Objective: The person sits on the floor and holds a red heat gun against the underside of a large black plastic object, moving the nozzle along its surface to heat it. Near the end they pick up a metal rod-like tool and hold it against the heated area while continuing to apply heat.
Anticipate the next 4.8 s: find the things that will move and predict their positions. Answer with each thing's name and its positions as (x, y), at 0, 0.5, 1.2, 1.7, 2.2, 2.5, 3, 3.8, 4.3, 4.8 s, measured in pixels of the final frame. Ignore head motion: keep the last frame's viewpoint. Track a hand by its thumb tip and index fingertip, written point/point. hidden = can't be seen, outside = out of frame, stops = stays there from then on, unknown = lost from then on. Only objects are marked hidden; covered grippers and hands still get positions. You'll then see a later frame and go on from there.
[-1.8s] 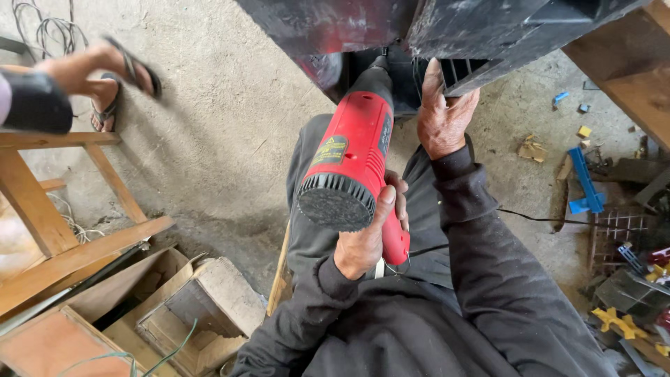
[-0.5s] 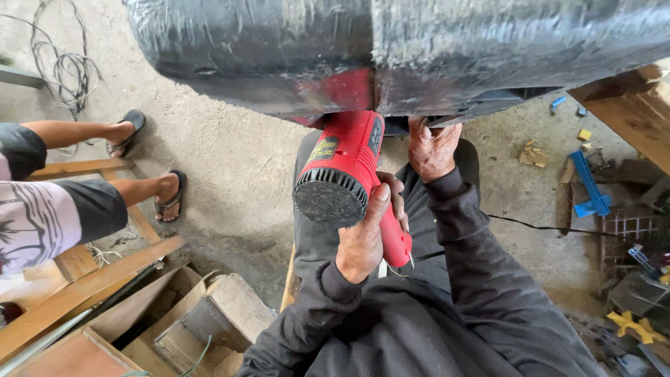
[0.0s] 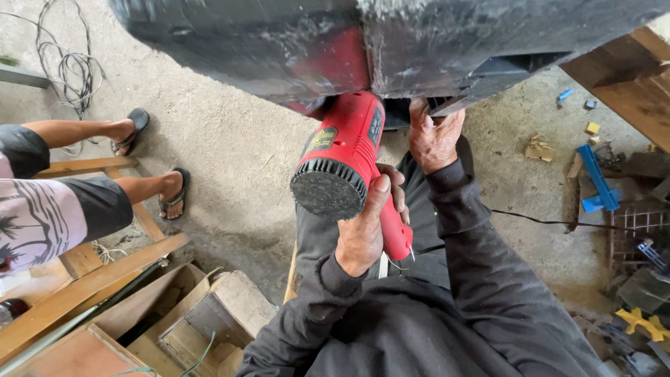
red heat gun: (348, 152) (346, 146) (342, 162) (342, 172) (340, 188) (339, 189) (339, 197) (339, 211) stops
left hand: (386, 179)/(392, 176) (381, 181)/(375, 153) (376, 198)/(372, 164) (374, 209)/(371, 177) (375, 222)/(383, 217) (372, 224)/(383, 220) (370, 232)/(376, 220) (374, 246)/(383, 243) stops
right hand: (417, 97)/(419, 87) (420, 77)/(437, 61) (423, 81)/(451, 55) (421, 77)/(449, 51) (414, 74)/(451, 44) (416, 75)/(450, 48) (412, 83)/(440, 55) (420, 84)/(431, 67) (421, 87)/(429, 76) (418, 91)/(427, 78)

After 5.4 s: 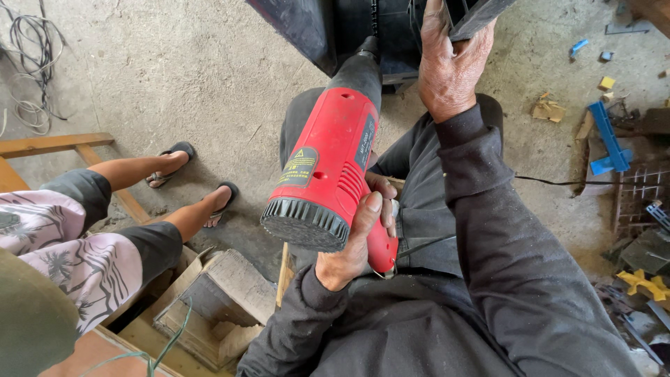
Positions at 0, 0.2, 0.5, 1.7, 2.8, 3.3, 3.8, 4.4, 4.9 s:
red heat gun: (332, 154) (333, 154) (332, 155) (330, 158) (371, 151) (398, 152) (368, 145) (346, 138) (339, 133)
left hand: (378, 200)/(381, 189) (380, 199)/(382, 184) (378, 198)/(373, 157) (376, 202)/(379, 176) (383, 195)/(401, 187) (401, 196)/(412, 189) (403, 199)/(406, 190) (395, 181)/(398, 171) (389, 181)/(394, 176)
right hand: (431, 4)/outside (433, 5)/outside (433, 5)/outside (425, 13)/outside outside outside outside outside outside

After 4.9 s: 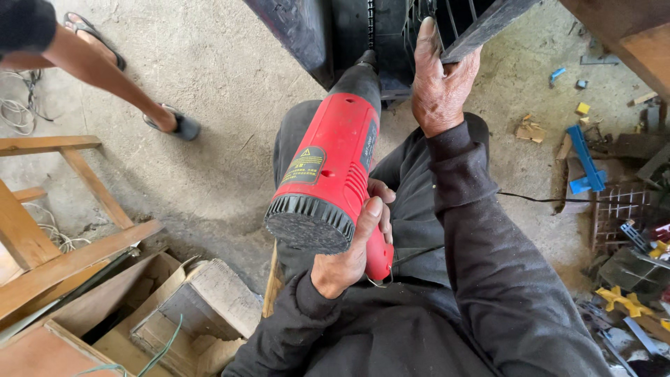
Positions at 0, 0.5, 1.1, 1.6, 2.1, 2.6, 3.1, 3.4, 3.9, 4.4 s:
red heat gun: (335, 157) (336, 157) (336, 157) (334, 164) (335, 173) (337, 172) stops
left hand: (381, 204)/(385, 198) (379, 202)/(384, 195) (381, 202)/(386, 197) (377, 210)/(383, 203) (376, 219)/(372, 186) (377, 218)/(376, 194) (377, 218)/(382, 209) (380, 214)/(383, 199) (387, 214)/(388, 195) (384, 216)/(377, 179)
right hand: (428, 27)/(435, 14) (425, 30)/(434, 21) (428, 29)/(437, 20) (424, 33)/(437, 18) (426, 32)/(442, 19) (424, 31)/(432, 28) (425, 34)/(435, 24) (429, 34)/(436, 23) (430, 34)/(436, 26) (429, 35)/(432, 30)

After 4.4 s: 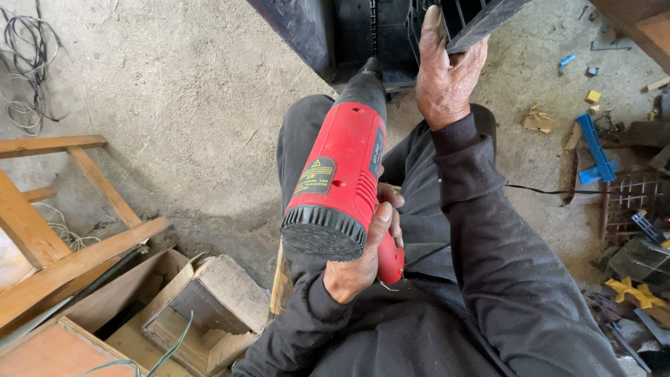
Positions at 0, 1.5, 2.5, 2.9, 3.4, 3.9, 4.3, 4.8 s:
red heat gun: (343, 165) (346, 158) (338, 134) (343, 127) (339, 122) (343, 105) (342, 92) (345, 84)
left hand: (388, 209)/(380, 172) (389, 202)/(382, 168) (375, 180)/(371, 150) (383, 174)/(375, 141) (382, 173)/(373, 135) (384, 156)/(377, 123) (382, 140)/(376, 107) (386, 132)/(380, 102)
right hand: (430, 20)/(434, 15) (437, 11)/(440, 13) (421, 21)/outside (416, 32)/(438, 13) (413, 32)/(433, 14) (413, 30)/outside stops

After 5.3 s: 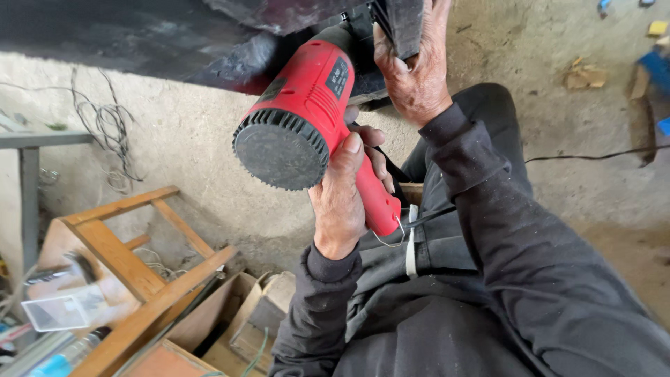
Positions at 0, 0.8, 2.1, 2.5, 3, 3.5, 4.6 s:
red heat gun: (309, 109) (307, 107) (308, 109) (308, 109) (305, 114) (305, 125) (307, 132)
left hand: (352, 140)/(350, 112) (350, 128)/(364, 126) (351, 130)/(372, 130) (350, 131)/(354, 115) (350, 134)/(364, 127) (350, 153)/(355, 133) (347, 164)/(344, 133)
right hand: (377, 36)/(392, 5) (379, 6)/outside (384, 14)/outside (382, 16)/outside (377, 13)/outside (378, 15)/outside (375, 25)/outside

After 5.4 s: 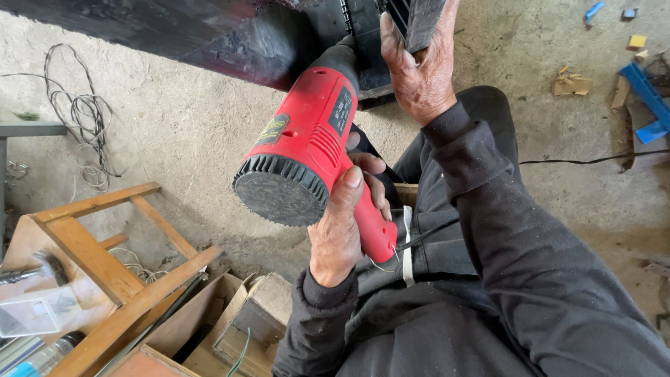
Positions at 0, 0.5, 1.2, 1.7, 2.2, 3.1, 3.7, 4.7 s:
red heat gun: (313, 140) (312, 138) (312, 138) (312, 136) (313, 135) (313, 160) (322, 157) (358, 182)
left hand: (353, 172)/(350, 138) (352, 171)/(349, 138) (353, 172)/(350, 136) (354, 170)/(350, 137) (353, 169)/(351, 138) (353, 199)/(349, 159) (363, 196)/(359, 164) (391, 237)/(384, 207)
right hand: (382, 27)/outside (384, 26)/outside (383, 27)/outside (385, 25)/outside (383, 28)/(403, 5) (385, 25)/(402, 4) (388, 26)/outside (385, 247)/(390, 182)

